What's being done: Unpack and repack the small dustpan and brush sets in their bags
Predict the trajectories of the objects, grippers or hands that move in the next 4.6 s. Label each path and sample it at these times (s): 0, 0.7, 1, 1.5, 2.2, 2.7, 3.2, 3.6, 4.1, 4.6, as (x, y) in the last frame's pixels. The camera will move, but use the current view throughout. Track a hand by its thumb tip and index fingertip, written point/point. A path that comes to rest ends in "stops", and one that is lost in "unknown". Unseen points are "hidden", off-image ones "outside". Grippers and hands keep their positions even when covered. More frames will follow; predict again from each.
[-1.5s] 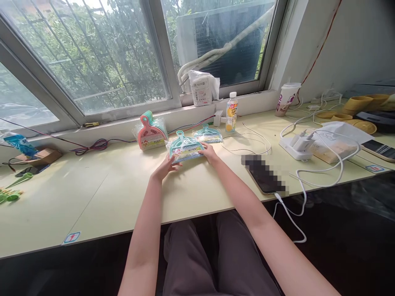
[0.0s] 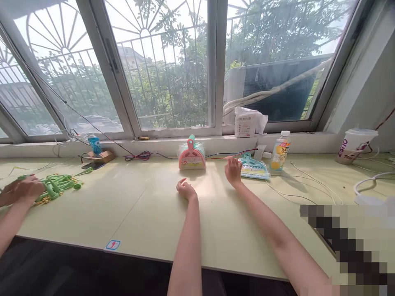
small pink dustpan: (192, 158) (193, 160) (207, 170) (218, 173) (228, 177) (233, 176) (230, 176) (223, 179) (242, 190) (238, 192)
small pink brush with white bristles: (192, 157) (193, 159) (206, 168) (216, 171) (226, 175) (231, 174) (228, 175) (221, 177) (234, 187) (237, 189)
colorful paper label card: (193, 165) (193, 168) (209, 178) (219, 181) (233, 182) (238, 180) (233, 180) (245, 173) (304, 190) (304, 190)
clear plastic bag: (192, 159) (192, 161) (207, 170) (217, 172) (222, 176) (191, 169) (191, 177) stops
left hand: (185, 185)/(186, 178) (184, 183)/(185, 178) (198, 171)/(191, 168) (209, 173)/(208, 172) (214, 173)/(220, 180) (184, 177)/(190, 176) (215, 173)/(220, 175) (217, 176)/(215, 172) (228, 177)/(231, 177) (230, 178)/(234, 178)
right hand: (228, 166)/(224, 159) (204, 170)/(203, 169) (221, 177)/(221, 177) (228, 188)/(226, 188) (238, 181)/(243, 177) (245, 178)/(247, 173) (242, 179)/(244, 173) (260, 174)/(256, 176) (238, 178)/(237, 182) (241, 176)/(239, 182)

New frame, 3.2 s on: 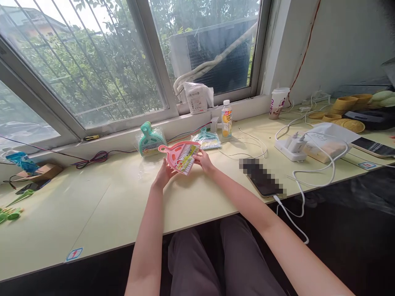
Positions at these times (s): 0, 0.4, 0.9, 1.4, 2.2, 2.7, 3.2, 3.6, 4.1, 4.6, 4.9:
small pink dustpan: (181, 156) (177, 160) (195, 165) (191, 168) (188, 165) (179, 165) (179, 168) (179, 170) (193, 167) (200, 167) (201, 164)
small pink brush with white bristles: (180, 155) (177, 159) (188, 164) (189, 165) (185, 162) (202, 155) (209, 167) (210, 166) (202, 165) (197, 166) (198, 163)
colorful paper label card: (188, 159) (200, 149) (243, 149) stops
left hand: (167, 158)/(176, 157) (171, 160)/(171, 156) (181, 158)/(186, 156) (182, 158)/(187, 157) (179, 161)/(179, 153) (163, 163)/(167, 162) unknown
right hand: (194, 156)/(195, 150) (208, 147)/(206, 150) (190, 156)/(191, 159) (192, 153)/(192, 159) (185, 152)/(188, 155) (200, 145)/(204, 149) (205, 160)/(210, 159) (206, 160)/(210, 158) (198, 161)/(200, 160) (191, 166)/(192, 164) (191, 163)/(192, 163)

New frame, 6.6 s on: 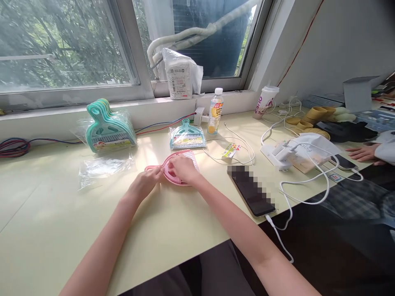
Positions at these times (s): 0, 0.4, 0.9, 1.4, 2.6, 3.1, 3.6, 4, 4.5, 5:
small pink dustpan: (180, 168) (178, 168) (168, 171) (152, 166) (160, 171) (148, 167) (152, 167) (155, 167) (156, 166) (154, 160)
small pink brush with white bristles: (177, 169) (175, 169) (168, 171) (150, 166) (158, 171) (146, 167) (150, 167) (152, 167) (154, 165) (150, 159)
colorful paper label card: (230, 152) (230, 152) (230, 152) (229, 149) (167, 190) (169, 193) (171, 191) (159, 175) (160, 174) (162, 166)
left hand: (151, 176)/(165, 171) (153, 171)/(162, 163) (165, 171)/(162, 160) (143, 167)/(143, 160) (154, 176)/(156, 163) (144, 174)/(142, 160) (146, 174)/(143, 160) (147, 168)/(152, 158) (153, 177)/(150, 158) (153, 174)/(148, 156)
right hand: (171, 169)/(171, 169) (170, 169)/(171, 168) (181, 152)/(181, 153) (217, 156)/(215, 154) (179, 174)/(178, 180) (188, 192)/(185, 182) (186, 186)/(180, 178) (176, 171)/(174, 169) (176, 164)/(177, 152) (164, 166)/(169, 159)

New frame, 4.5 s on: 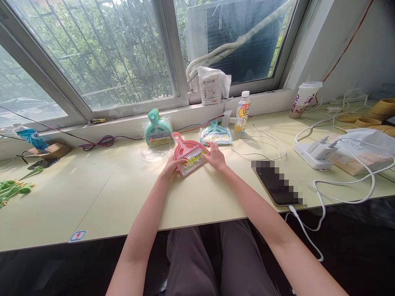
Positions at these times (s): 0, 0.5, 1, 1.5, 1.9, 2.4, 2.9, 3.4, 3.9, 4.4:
small pink dustpan: (189, 155) (188, 149) (192, 150) (199, 146) (200, 147) (201, 149) (196, 151) (197, 155) (193, 155) (196, 145)
small pink brush with white bristles: (188, 153) (186, 148) (191, 149) (197, 145) (198, 146) (199, 148) (194, 150) (195, 156) (191, 155) (194, 144)
colorful paper label card: (192, 160) (194, 154) (199, 153) (205, 148) (205, 148) (206, 151) (202, 153) (205, 156) (199, 155) (202, 148)
clear plastic bag: (156, 156) (156, 156) (156, 156) (162, 156) (165, 155) (162, 155) (162, 158) (160, 158) (163, 151) (162, 141)
left hand: (187, 160)/(185, 148) (188, 157)/(184, 146) (175, 156)/(168, 146) (171, 162)/(176, 159) (180, 162)/(182, 159) (172, 159)/(173, 156) (181, 163)/(184, 161) (172, 162)/(175, 159) (171, 158)/(179, 147) (174, 157)/(178, 145)
right hand: (204, 154)/(206, 145) (195, 153)/(199, 149) (200, 151)/(204, 148) (208, 150)/(210, 144) (209, 150)/(211, 143) (209, 151)/(211, 146) (205, 152)/(206, 147) (207, 156)/(205, 151) (202, 156)/(201, 151) (204, 150)/(207, 146)

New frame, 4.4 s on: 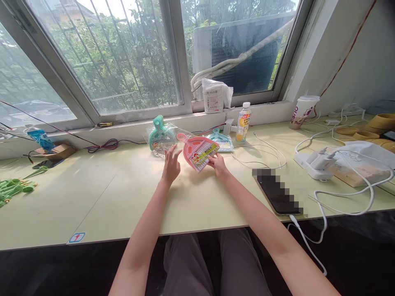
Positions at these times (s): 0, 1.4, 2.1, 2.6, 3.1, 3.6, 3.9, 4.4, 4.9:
small pink dustpan: (199, 151) (195, 153) (196, 150) (193, 151) (197, 147) (198, 145) (197, 147) (194, 148) (187, 154)
small pink brush with white bristles: (197, 150) (193, 151) (194, 148) (191, 149) (195, 146) (196, 144) (195, 146) (193, 147) (185, 153)
clear plastic bag: (167, 146) (180, 146) (187, 144) (188, 146) (195, 146) (196, 144) (196, 145) (194, 146) (187, 152)
left hand: (176, 161)/(181, 150) (182, 160)/(181, 151) (184, 153)/(189, 151) (182, 152)/(186, 150) unknown
right hand: (207, 156)/(210, 152) (203, 157)/(205, 153) (203, 155)/(205, 153) (202, 155)/(203, 153) (203, 154)/(205, 152) (205, 154)/(206, 152) (203, 155)/(204, 153) (201, 156)/(203, 154) (194, 161)/(196, 158)

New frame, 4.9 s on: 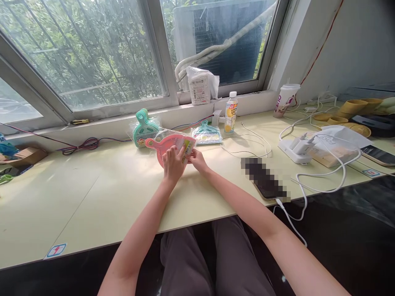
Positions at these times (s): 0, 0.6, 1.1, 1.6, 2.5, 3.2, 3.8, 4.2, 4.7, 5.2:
small pink dustpan: (174, 150) (173, 151) (183, 144) (187, 140) (177, 150) (183, 150) (191, 142) (203, 134) stops
small pink brush with white bristles: (172, 148) (171, 150) (181, 143) (185, 138) (175, 149) (183, 148) (191, 140) (203, 133) stops
colorful paper label card: (186, 147) (185, 148) (189, 148) (191, 146) (180, 155) (185, 157) (194, 149) (204, 141) stops
clear plastic bag: (173, 147) (173, 149) (182, 143) (187, 139) (177, 150) (183, 150) (191, 142) (203, 134) stops
left hand: (187, 156)/(185, 145) (189, 158)/(193, 147) (171, 146)/(168, 143) (176, 147)/(180, 144) (170, 157)/(172, 152) (176, 153)/(179, 149) (180, 154)/(173, 149) (174, 155)/(170, 150) (191, 164)/(197, 161) (246, 227)/(256, 205)
right hand: (183, 156)/(185, 152) (184, 156)/(185, 152) (190, 148)/(193, 147) (194, 148)/(196, 145) (194, 151)/(192, 152) unknown

